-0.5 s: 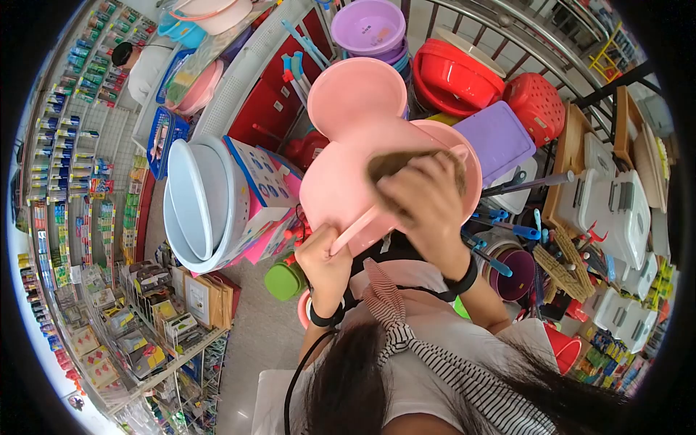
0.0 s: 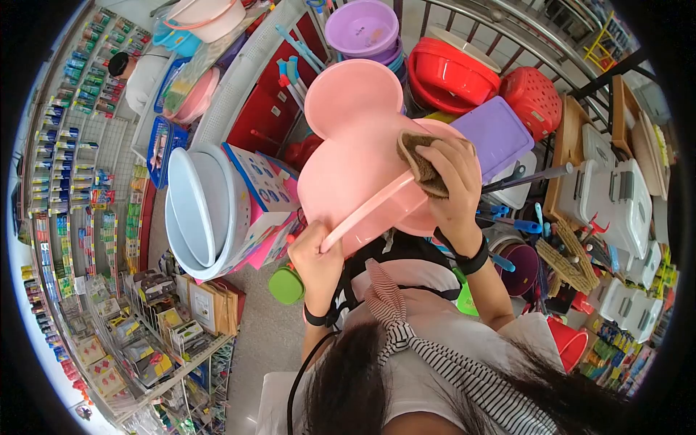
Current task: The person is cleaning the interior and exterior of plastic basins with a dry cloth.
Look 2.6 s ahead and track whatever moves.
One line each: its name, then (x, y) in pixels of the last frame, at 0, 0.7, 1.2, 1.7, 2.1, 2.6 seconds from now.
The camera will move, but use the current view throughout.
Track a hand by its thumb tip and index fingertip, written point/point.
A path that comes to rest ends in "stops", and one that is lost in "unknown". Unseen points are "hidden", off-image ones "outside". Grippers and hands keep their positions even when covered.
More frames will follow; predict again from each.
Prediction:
brown cloth: (424, 164) (418, 169) (439, 162) (389, 177) (441, 153) (433, 174)
left hand: (331, 232)/(322, 245) (333, 243)/(326, 252) (323, 244)/(312, 259) (331, 236)/(321, 253) (321, 249)/(312, 262) (308, 235)/(296, 264)
right hand: (418, 179)/(420, 153) (412, 181)/(416, 155) (436, 166)/(442, 134) (392, 203)/(379, 181) (453, 151)/(455, 117) (448, 154)/(460, 123)

